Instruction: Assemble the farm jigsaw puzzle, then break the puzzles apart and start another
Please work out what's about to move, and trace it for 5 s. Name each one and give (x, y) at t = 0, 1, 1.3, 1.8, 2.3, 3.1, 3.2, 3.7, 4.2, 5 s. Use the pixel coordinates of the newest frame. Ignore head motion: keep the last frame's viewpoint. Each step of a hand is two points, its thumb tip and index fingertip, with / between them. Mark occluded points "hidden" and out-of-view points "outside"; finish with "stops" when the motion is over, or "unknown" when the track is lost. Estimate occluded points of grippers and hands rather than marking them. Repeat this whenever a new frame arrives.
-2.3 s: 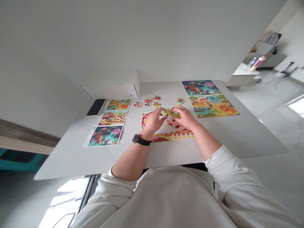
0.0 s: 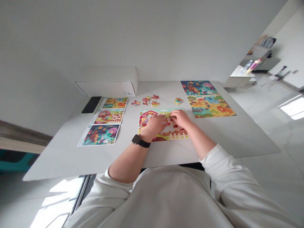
red barn-window jigsaw piece: (147, 99) (147, 99) (147, 99) (147, 99) (147, 99) (148, 98) (149, 98) (161, 109) (156, 117) (152, 113)
right hand: (172, 118)/(168, 118) (171, 118)/(169, 121) (171, 117)/(169, 117) (181, 106)/(178, 104) (174, 99)/(172, 99) (148, 103)/(146, 98) (149, 102)/(147, 99) (164, 105)/(163, 100) (162, 114)/(162, 109) (160, 113)/(157, 106)

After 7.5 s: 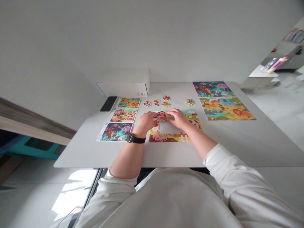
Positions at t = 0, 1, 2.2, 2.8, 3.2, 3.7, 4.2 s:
red barn-window jigsaw piece: (161, 116) (174, 112) (173, 118) (173, 118) (172, 119) (172, 118) (170, 117)
left hand: (156, 121)/(157, 117) (155, 120)/(158, 116) (167, 125)/(172, 120) (168, 125)/(172, 120) (170, 128)/(173, 120) (170, 127)/(173, 120) (167, 120)/(171, 118)
right hand: (168, 119)/(165, 114) (177, 115)/(176, 109) (175, 119)/(172, 117) (174, 119)/(172, 118) (174, 122)/(174, 122) stops

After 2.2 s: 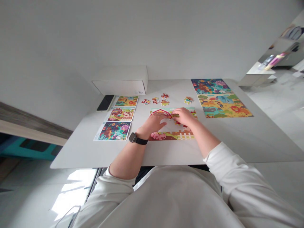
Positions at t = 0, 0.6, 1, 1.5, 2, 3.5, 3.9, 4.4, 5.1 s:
red and white striped jigsaw piece: (146, 101) (146, 101) (146, 101) (146, 101) (146, 101) (144, 102) (145, 103) (164, 108) (162, 110)
left hand: (165, 123)/(170, 118) (166, 124)/(171, 118) (169, 126)/(171, 118) (169, 125)/(171, 118) (165, 119)/(169, 116) (122, 99)/(127, 111) (126, 100)/(129, 109) (157, 103)/(155, 103) (162, 109)/(158, 111)
right hand: (173, 117)/(170, 115) (173, 117)/(170, 116) (172, 120)/(172, 120) (173, 121)/(172, 121) (173, 120)/(172, 121) (146, 106)/(143, 102) (148, 102)/(142, 99) (166, 106)/(165, 99) (167, 109)/(167, 111)

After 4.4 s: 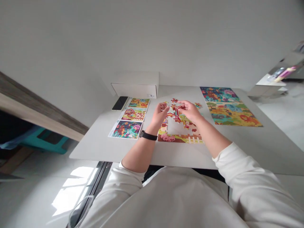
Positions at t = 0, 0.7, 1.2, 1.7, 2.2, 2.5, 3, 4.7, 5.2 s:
red and white striped jigsaw piece: (175, 111) (174, 113) (176, 114) (172, 113) (171, 117) (173, 115) (171, 116) (168, 119) (168, 119)
left hand: (169, 106)/(166, 106) (173, 112)/(169, 113) (173, 113)/(170, 115) (171, 110)/(168, 111) (173, 114)/(171, 114) (174, 115)/(170, 113) (170, 115)/(167, 115) unknown
right hand: (177, 110)/(176, 103) (178, 113)/(176, 114) (179, 112)/(178, 115) (176, 115)/(176, 118) (175, 116)/(175, 116) (176, 115)/(177, 116) (176, 120)/(172, 116) (172, 121)/(170, 120) (173, 124)/(170, 122)

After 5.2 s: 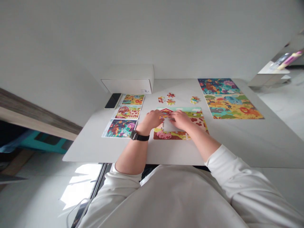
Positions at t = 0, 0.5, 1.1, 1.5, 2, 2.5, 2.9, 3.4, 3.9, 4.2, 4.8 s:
red and yellow jigsaw piece: (161, 99) (161, 99) (161, 99) (161, 99) (161, 99) (161, 99) (161, 99) (160, 99) (162, 97) (173, 106) (174, 113)
left hand: (162, 120)/(165, 115) (163, 120)/(166, 118) (162, 121)/(166, 120) (162, 115)/(163, 115) (159, 104)/(155, 112) (158, 103)/(153, 111) (150, 101)/(150, 99) (150, 101)/(148, 96) (153, 102)/(152, 98) (168, 108)/(165, 104) (171, 112)/(168, 111)
right hand: (170, 120)/(166, 119) (170, 121)/(168, 122) (170, 121)/(168, 120) (171, 123)/(167, 120) (189, 99)/(188, 96) (194, 96)/(194, 94) (177, 97)/(175, 96) (162, 104)/(157, 98) (163, 96)/(161, 93) (177, 103)/(179, 100) (179, 116)/(177, 109)

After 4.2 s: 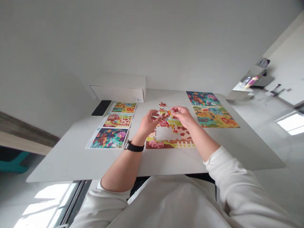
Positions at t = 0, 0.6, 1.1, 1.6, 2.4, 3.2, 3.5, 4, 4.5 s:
red and yellow jigsaw piece: (166, 115) (167, 122) (166, 123) (167, 125) (170, 130) (169, 130) (169, 129) (168, 129) (166, 128)
left hand: (161, 117)/(158, 113) (163, 121)/(160, 120) (163, 122)/(162, 119) (164, 128)/(166, 123) (165, 132)/(169, 130) (165, 132)/(168, 130) (164, 130)/(167, 127) (164, 131)/(166, 129) (160, 122)/(163, 120)
right hand: (170, 112)/(171, 110) (171, 125)/(169, 118) (172, 127)/(168, 122) (172, 128)/(169, 124) (178, 128)/(172, 129) stops

